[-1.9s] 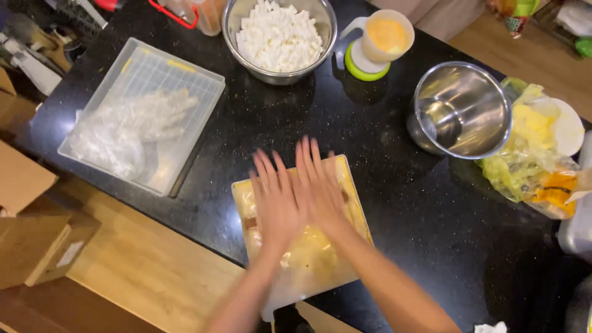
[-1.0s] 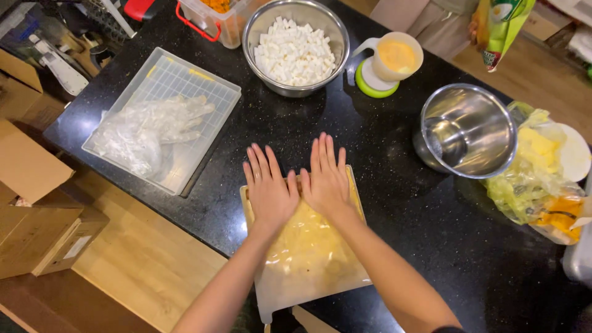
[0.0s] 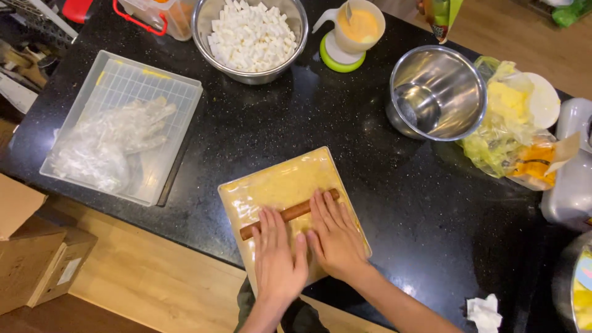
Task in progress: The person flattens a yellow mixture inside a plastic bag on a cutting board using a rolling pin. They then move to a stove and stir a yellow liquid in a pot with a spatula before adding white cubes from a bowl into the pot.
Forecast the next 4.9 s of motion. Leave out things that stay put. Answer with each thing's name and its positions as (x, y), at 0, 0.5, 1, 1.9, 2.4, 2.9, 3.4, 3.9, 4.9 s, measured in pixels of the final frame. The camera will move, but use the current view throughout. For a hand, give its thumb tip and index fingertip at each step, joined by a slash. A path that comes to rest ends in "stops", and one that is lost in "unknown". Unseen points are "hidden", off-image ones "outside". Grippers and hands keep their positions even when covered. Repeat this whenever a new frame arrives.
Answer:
wooden rolling pin: (290, 214) (298, 245) (288, 216) (298, 240) (304, 251) (312, 265) (311, 270) (305, 253) (386, 199)
square tray of yellow mixture: (294, 220) (294, 220) (294, 220) (294, 220) (294, 220) (294, 220) (294, 220) (294, 220) (310, 216)
left hand: (296, 224)/(271, 197) (297, 223)/(272, 199) (289, 208)/(261, 186) (292, 228)/(270, 205) unknown
right hand: (305, 221)/(309, 190) (304, 216)/(305, 186) (291, 207)/(293, 173) (302, 220)/(307, 191) unknown

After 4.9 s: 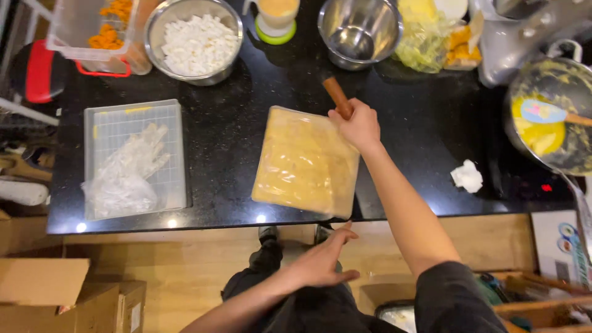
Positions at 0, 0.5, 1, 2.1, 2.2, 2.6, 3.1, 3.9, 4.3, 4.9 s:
wooden rolling pin: (353, 118) (380, 200) (356, 149) (388, 188) (383, 186) (377, 173) (357, 143) (383, 191) (382, 190) (395, 135)
translucent plastic sheet: (308, 164) (315, 160) (315, 153) (317, 158) (317, 158) (318, 153) (320, 147) (337, 152) (327, 158) (342, 131)
left hand: (343, 258)/(338, 229) (271, 200)/(267, 191) (296, 204)/(288, 188) (302, 189)/(298, 175) (309, 189)/(309, 179) (318, 192)/(312, 179) (318, 174)/(301, 132) (307, 163)/(313, 155) (309, 182)/(317, 168) (316, 132)/(312, 125)
right hand: (334, 119)/(343, 120) (359, 189)/(366, 192) (339, 142)/(343, 151) (372, 175)/(376, 175) (369, 174)/(373, 175) (357, 163)/(361, 166) (332, 142)/(339, 133) (360, 182)/(369, 182) (361, 180)/(369, 181) (373, 121)/(382, 124)

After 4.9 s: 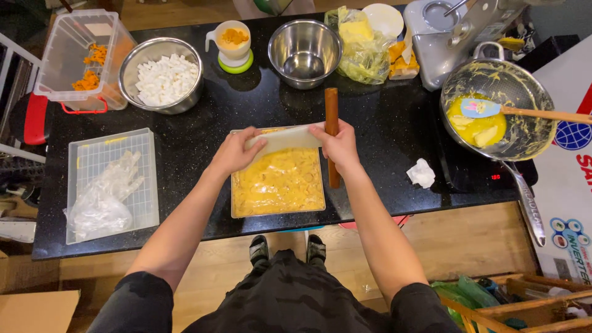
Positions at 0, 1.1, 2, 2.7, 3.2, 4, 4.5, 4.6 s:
wooden rolling pin: (332, 138) (334, 158) (275, 201) (275, 187) (272, 179) (268, 167) (271, 167) (269, 158)
translucent plastic sheet: (287, 140) (264, 127) (276, 173) (285, 174) (274, 173) (265, 171) (272, 168) (278, 171)
left hand: (264, 143)/(261, 137) (219, 155)/(214, 144) (247, 215)/(248, 211) (253, 220)/(253, 208) (245, 213)/(247, 202) (239, 185)/(232, 190) (233, 185)/(240, 181) (237, 180)/(243, 182)
right hand: (310, 128)/(319, 130) (310, 145)/(320, 147) (254, 211)/(250, 192) (247, 174)/(251, 155) (245, 156)/(253, 135) (239, 162)/(252, 146) (237, 161)/(250, 137) (236, 147)/(246, 127)

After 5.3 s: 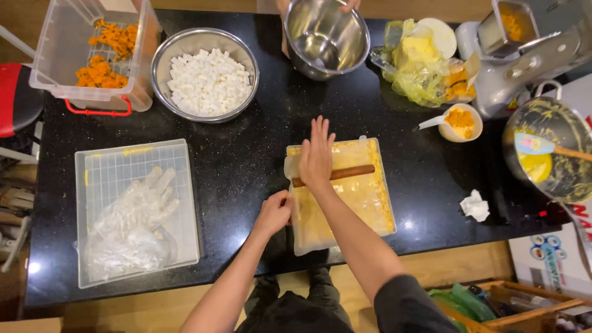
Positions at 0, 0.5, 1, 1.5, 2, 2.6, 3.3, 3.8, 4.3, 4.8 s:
wooden rolling pin: (333, 175) (331, 162) (333, 163) (332, 159) (337, 192) (389, 242) (418, 262) (403, 216) (416, 182) (413, 183)
translucent plastic sheet: (335, 194) (337, 195) (336, 192) (337, 192) (338, 195) (339, 196) (346, 189) (344, 189) (349, 184) (351, 171)
left hand: (293, 199)/(296, 206) (289, 178)/(291, 186) (287, 176)/(289, 186) (286, 175)/(290, 184) (287, 171)/(288, 181) (301, 154)/(293, 138) (311, 234)/(308, 225) (308, 222)/(305, 217) (318, 198)/(310, 185) (322, 189)/(313, 168)
right hand: (307, 143)/(315, 123) (301, 153)/(315, 134) (301, 147)/(315, 130) (296, 139)/(310, 119) (307, 207)/(316, 182) (361, 225)/(368, 215) (385, 230)/(391, 235) (383, 196)/(388, 201) (407, 153)/(400, 159) (405, 149)/(395, 156)

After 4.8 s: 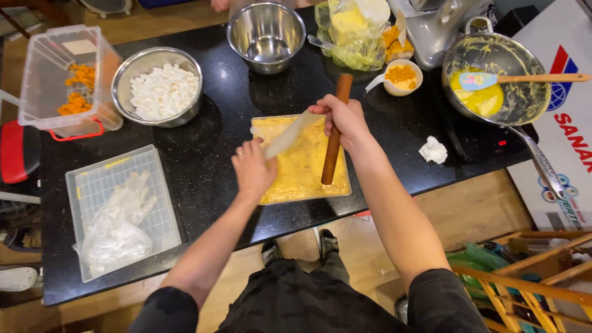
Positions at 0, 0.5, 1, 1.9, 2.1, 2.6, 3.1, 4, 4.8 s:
wooden rolling pin: (336, 130) (376, 115) (352, 213) (346, 215) (346, 216) (343, 210) (369, 109) (295, 148) (295, 150)
translucent plastic sheet: (289, 135) (305, 101) (286, 169) (286, 168) (284, 169) (285, 168) (283, 95) (293, 160) (294, 158)
left hand: (275, 160)/(261, 142) (251, 112)/(252, 109) (260, 196)/(256, 186) (265, 195)/(245, 184) (266, 187)/(246, 181) (255, 196)/(238, 191) (234, 106)/(220, 96) (258, 190)/(257, 187) (260, 184)/(261, 185)
right hand: (319, 101)/(314, 110) (358, 97)/(358, 107) (330, 199)/(329, 206) (328, 199)/(329, 205) (328, 200)/(328, 205) (325, 191)/(324, 198) (350, 88)/(349, 99) (264, 146)/(265, 136) (262, 151)/(267, 137)

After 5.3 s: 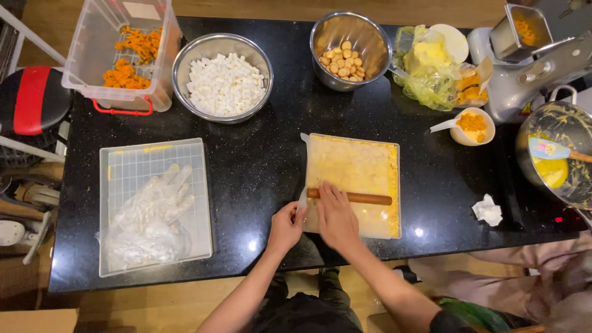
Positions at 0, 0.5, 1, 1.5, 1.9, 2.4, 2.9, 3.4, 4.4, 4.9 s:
wooden rolling pin: (349, 197) (349, 205) (349, 221) (349, 222) (351, 223) (396, 290) (415, 241) (429, 243) (414, 267) (367, 217)
translucent plastic sheet: (347, 187) (348, 186) (349, 185) (347, 184) (346, 187) (344, 187) (355, 196) (368, 190) (356, 199) (353, 199)
square tray of yellow mixture: (352, 186) (352, 186) (352, 186) (352, 186) (352, 186) (349, 184) (360, 191) (368, 191) stops
left hand: (302, 210)/(304, 206) (300, 221)/(303, 214) (300, 217)/(302, 206) (301, 218)/(302, 206) (311, 175)/(298, 171) (309, 147)/(305, 135) (299, 197)/(292, 189) (330, 201)/(320, 189) (322, 227)/(305, 200) (305, 221)/(305, 226)
right hand: (318, 200)/(321, 179) (317, 181)/(330, 161) (313, 211)/(322, 189) (310, 215)/(316, 193) (320, 223)/(321, 212) (366, 260)/(371, 247) (389, 218)/(396, 219) (408, 219)/(407, 225) (388, 240)/(393, 246) (335, 211)/(339, 197)

